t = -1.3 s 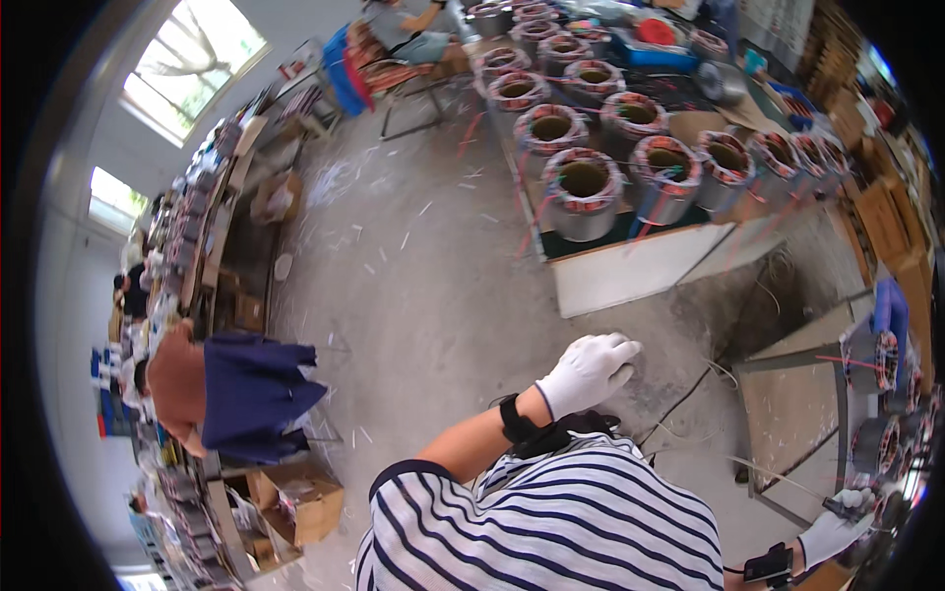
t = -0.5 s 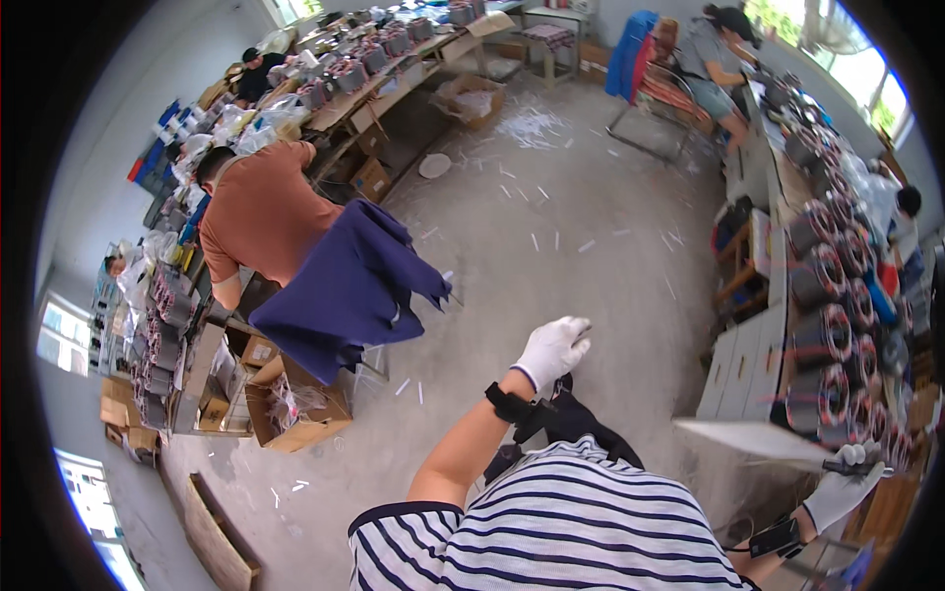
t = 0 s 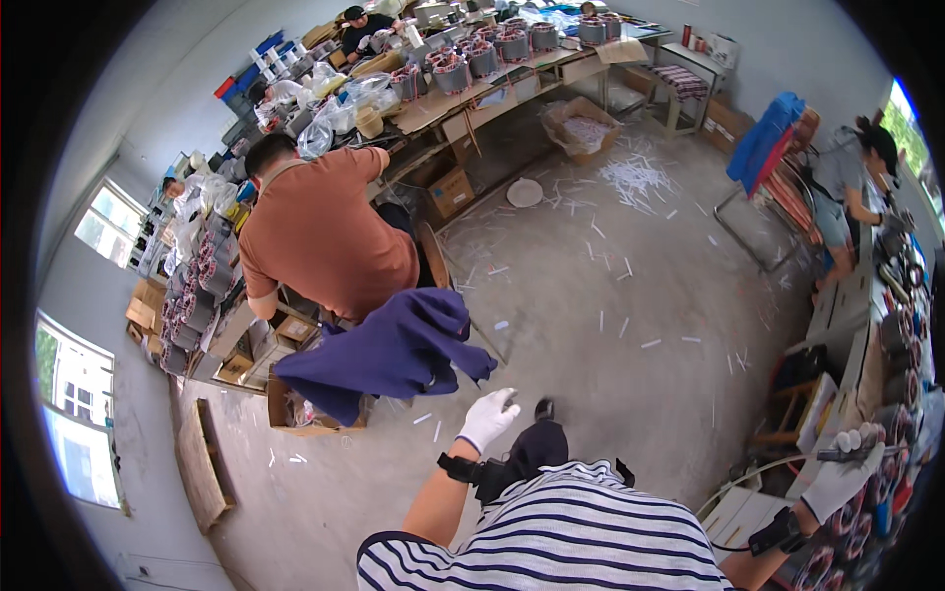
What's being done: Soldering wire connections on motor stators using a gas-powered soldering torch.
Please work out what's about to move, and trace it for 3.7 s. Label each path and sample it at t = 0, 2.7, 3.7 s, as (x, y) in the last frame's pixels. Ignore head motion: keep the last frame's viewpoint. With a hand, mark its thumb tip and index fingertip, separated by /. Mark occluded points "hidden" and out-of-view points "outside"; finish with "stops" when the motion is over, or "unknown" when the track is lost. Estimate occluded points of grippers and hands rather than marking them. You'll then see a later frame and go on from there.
gas soldering torch: (848, 454) outside (641, 31)
left hand: (516, 408)/(514, 393) (633, 48)/(634, 46) (581, 32)/(568, 29)
right hand: (877, 443)/(872, 428) outside (641, 27)/(637, 30)

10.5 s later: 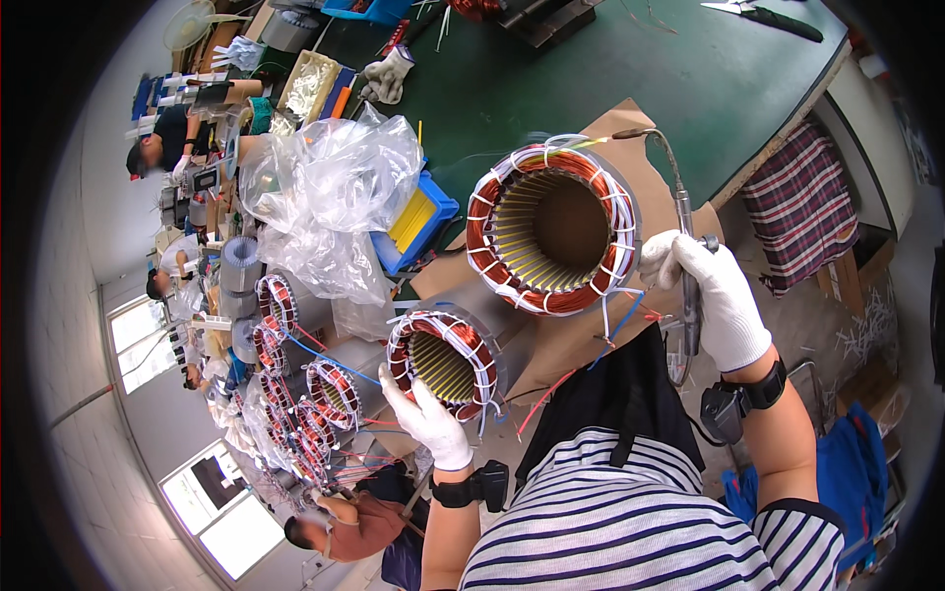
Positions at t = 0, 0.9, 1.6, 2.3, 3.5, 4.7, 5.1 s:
gas soldering torch: (688, 242) hidden (710, 259) (718, 429) (526, 361) (519, 357) (519, 353)

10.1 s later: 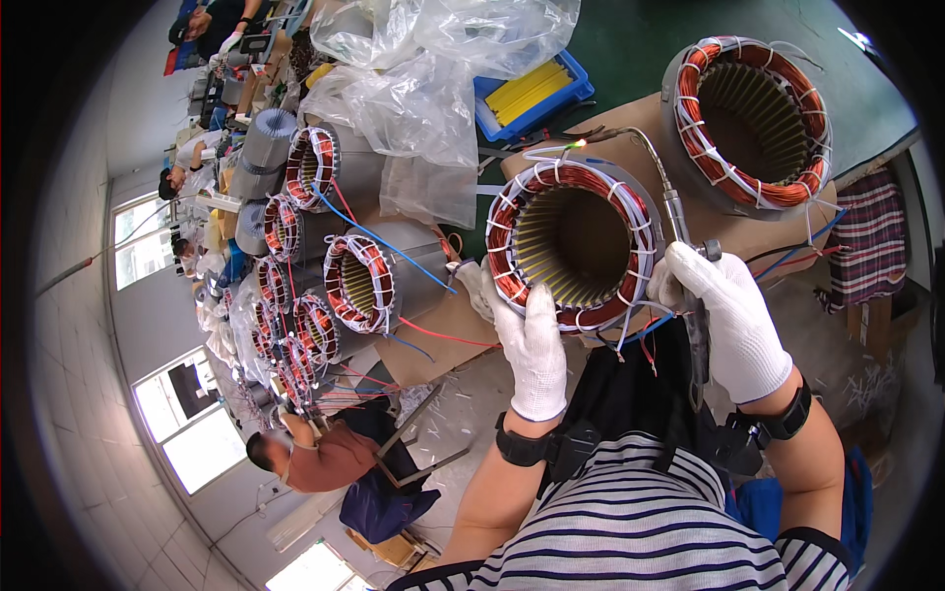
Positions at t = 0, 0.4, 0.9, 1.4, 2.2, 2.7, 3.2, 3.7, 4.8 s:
gas soldering torch: (684, 253) (686, 253) (684, 253) (687, 253) (692, 255) (694, 257) (694, 256) (688, 253) (704, 349)
right hand: (675, 246)/(659, 297) (678, 247)/(664, 302) (677, 247)/(664, 299) (678, 247)/(665, 298) (683, 253)/(674, 304) (681, 253)/(668, 295) (686, 251)/(679, 302) (682, 249)/(671, 305) (711, 341)/(653, 380)

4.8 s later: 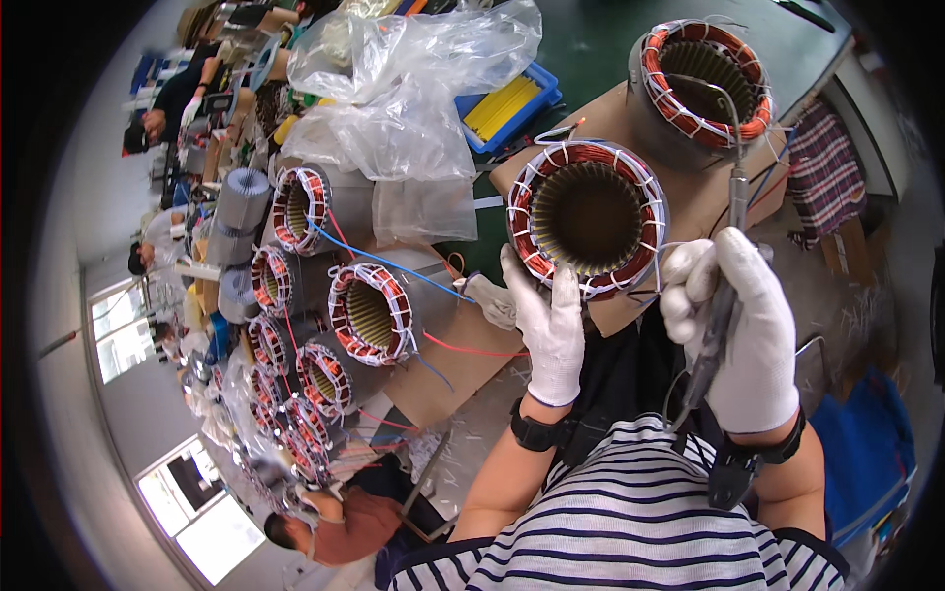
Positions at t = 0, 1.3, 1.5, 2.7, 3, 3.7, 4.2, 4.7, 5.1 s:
gas soldering torch: (734, 244) (622, 243) (623, 242) (623, 243) (625, 244) (624, 243) (623, 241) (686, 257) (807, 267)
left hand: (566, 265)/(506, 245) (541, 267)/(505, 226) (541, 267)/(502, 227) (543, 263)/(500, 224) (543, 261)/(503, 225) (547, 265)/(507, 225) stops
right hand: (736, 235)/(703, 288) (619, 225)/(577, 252) (618, 227)/(576, 259) (619, 227)/(574, 253) (622, 227)/(576, 257) (616, 225)/(579, 259) (619, 225)/(589, 271) (691, 237)/(633, 261) (817, 259)/(783, 299)

